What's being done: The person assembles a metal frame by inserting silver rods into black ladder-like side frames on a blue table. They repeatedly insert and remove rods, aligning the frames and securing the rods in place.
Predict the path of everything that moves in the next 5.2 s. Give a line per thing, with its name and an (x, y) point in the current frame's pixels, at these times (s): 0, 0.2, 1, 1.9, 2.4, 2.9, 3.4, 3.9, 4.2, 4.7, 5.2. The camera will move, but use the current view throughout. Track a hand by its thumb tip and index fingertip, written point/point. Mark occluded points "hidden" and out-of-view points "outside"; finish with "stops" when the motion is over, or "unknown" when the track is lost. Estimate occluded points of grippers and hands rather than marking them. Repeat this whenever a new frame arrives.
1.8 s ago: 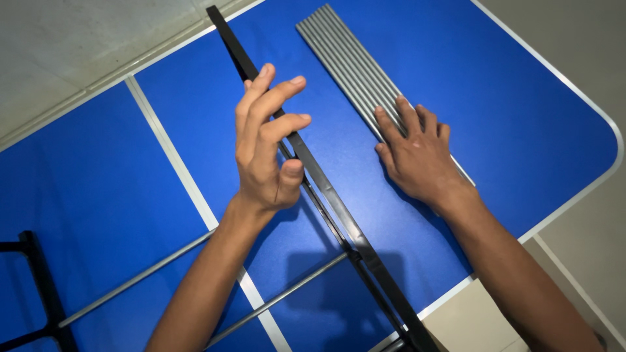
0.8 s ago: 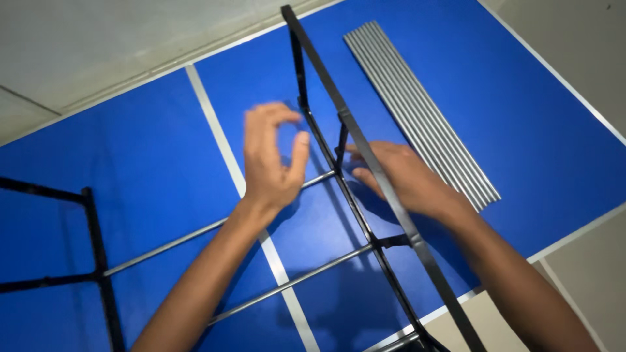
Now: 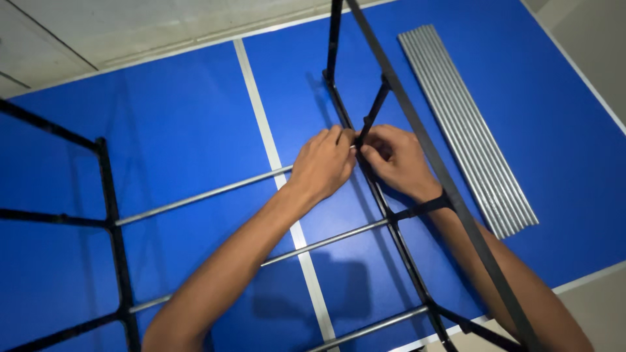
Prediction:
silver metal rod: (238, 185) (237, 168) (239, 182) (240, 182) (241, 181) (244, 182) (245, 181) (214, 199) (214, 199) (214, 199) (245, 177)
black ladder-like side frame: (411, 176) (403, 179) (410, 177) (411, 176) (410, 177) (408, 175) (410, 173) (393, 151) stops
black ladder-like side frame: (64, 230) (64, 230) (64, 230) (64, 230) (64, 230) (64, 230) (64, 230) (64, 230) (64, 230) (64, 230) (141, 259)
left hand: (353, 154)/(351, 139) (351, 148)/(353, 135) (354, 148)/(354, 134) (358, 150)/(352, 137) (354, 152)/(349, 147) (355, 152)/(351, 145) (357, 157)/(354, 134) (315, 102)/(308, 71) (146, 298)/(46, 198) outside (87, 243)/(74, 225)
right hand: (365, 148)/(362, 137) (365, 146)/(360, 133) (367, 149)/(361, 132) (365, 145)/(359, 128) (369, 146)/(359, 129) (370, 143)/(360, 134) (377, 148)/(365, 128) (506, 81)/(499, 3) outside/(89, 276) (89, 258)/(71, 225) (114, 232)/(110, 221)

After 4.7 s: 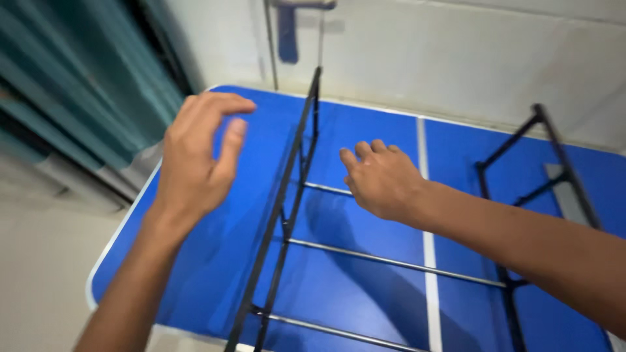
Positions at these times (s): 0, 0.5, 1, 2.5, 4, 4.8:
silver metal rod: (396, 202) (408, 201) (409, 201) (405, 197) (440, 175) outside
black ladder-like side frame: (284, 220) (295, 208) (294, 203) (295, 204) (279, 169) (279, 169)
left hand: (237, 124)/(244, 112) (302, 180)/(301, 166) (307, 175)/(307, 169) (307, 175)/(306, 168) (266, 132)/(279, 98) (561, 106)/(580, 88)
right hand: (350, 182)/(352, 161) (317, 184)/(321, 176) (318, 182)/(319, 176) (323, 182)/(325, 180) (300, 125)/(293, 96) outside

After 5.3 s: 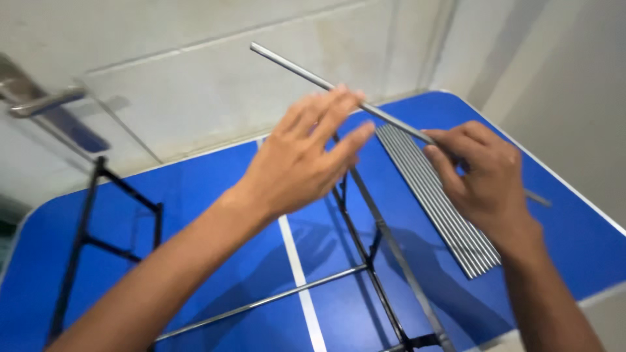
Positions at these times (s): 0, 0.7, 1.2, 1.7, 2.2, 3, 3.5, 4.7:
silver metal rod: (399, 125) (396, 203) (402, 208) (409, 203) (414, 200) stops
silver metal rod: (262, 302) (262, 302) (262, 302) (262, 302) (262, 302) (262, 302) (268, 268) (267, 259)
black ladder-like side frame: (377, 240) (377, 240) (377, 240) (377, 240) (377, 240) (369, 228) (374, 199) (375, 204)
left hand: (348, 152)/(362, 125) (370, 183)/(378, 186) (361, 186)/(371, 192) (362, 190)/(373, 193) (362, 190)/(373, 192) (346, 222)/(337, 205) (349, 234)/(347, 224) (358, 231)/(353, 223)
right hand: (428, 147)/(429, 134) (394, 204)/(399, 200) (397, 208)/(404, 202) (410, 202)/(409, 198) (417, 201)/(411, 193) (368, 254)/(356, 240) (361, 222)/(358, 213) (364, 226)/(360, 217)

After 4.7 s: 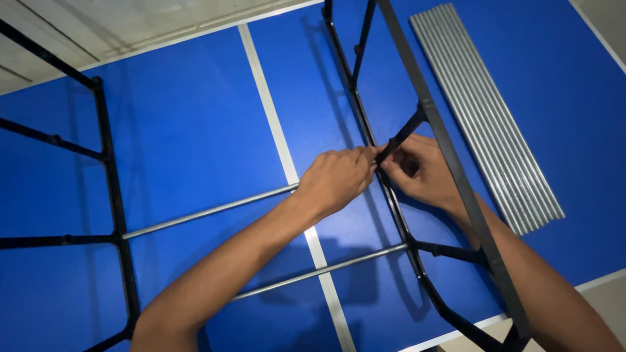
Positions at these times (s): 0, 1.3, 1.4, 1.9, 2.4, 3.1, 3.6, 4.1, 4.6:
black ladder-like side frame: (403, 132) (407, 129) (402, 130) (400, 133) (375, 141) stops
left hand: (374, 167)/(367, 154) (369, 174)/(368, 165) (369, 175)/(369, 165) (370, 178)/(367, 159) (329, 237)/(305, 190) (178, 297)/(143, 276) (175, 292)/(134, 278) (161, 315)/(125, 302) (168, 309)/(137, 297)
right hand: (384, 163)/(380, 150) (390, 158)/(378, 147) (389, 159)/(377, 148) (392, 170)/(392, 161) (513, 181)/(486, 148) (181, 320)/(158, 292) (147, 256)/(126, 242) (122, 248)/(116, 243) (115, 246)/(126, 240)

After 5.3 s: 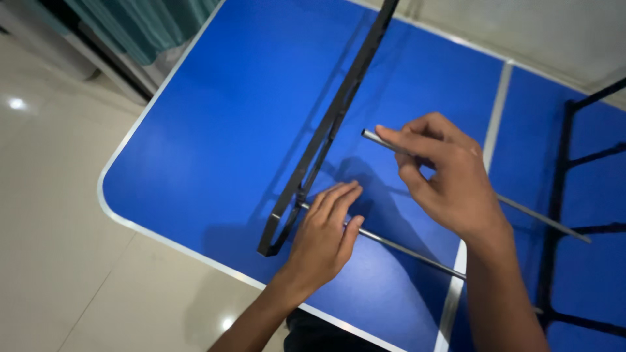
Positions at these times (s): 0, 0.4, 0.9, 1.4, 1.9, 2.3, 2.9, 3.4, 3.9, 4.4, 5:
silver metal rod: (479, 188) (498, 204) (484, 94) (516, 87) outside outside outside outside outside outside outside
left hand: (359, 216)/(357, 186) (417, 148)/(416, 123) (347, 1)/outside (555, 64)/(540, 15) outside outside outside outside outside outside (536, 295)/(537, 285)
right hand: (405, 161)/(383, 128) (435, 174)/(461, 108) (577, 155)/(600, 117) outside outside outside outside outside outside outside (615, 288)/(585, 277)

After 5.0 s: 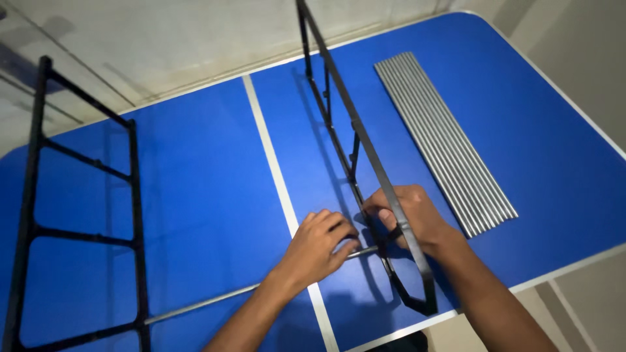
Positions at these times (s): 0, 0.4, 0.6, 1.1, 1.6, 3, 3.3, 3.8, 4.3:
silver metal rod: (262, 285) (245, 262) (250, 260) (257, 263) (251, 265) (245, 269) stops
black ladder-like side frame: (356, 156) (344, 127) (339, 131) (347, 133) (341, 135) (346, 137) (365, 146) (358, 149) (340, 151)
left hand: (356, 246)/(353, 236) (345, 236)/(338, 231) (346, 232)/(340, 224) (353, 228)/(351, 218) (347, 225)/(357, 196) (345, 232)/(351, 213) (346, 233)/(349, 210) (347, 231)/(348, 210) (333, 228)/(331, 200)
right hand: (375, 208)/(368, 207) (377, 214)/(360, 199) (371, 221)/(358, 203) (375, 216)/(365, 205) (363, 216)/(360, 205) (424, 191)/(439, 157) (451, 189)/(451, 180) (434, 194)/(433, 181) (369, 216)/(365, 202)

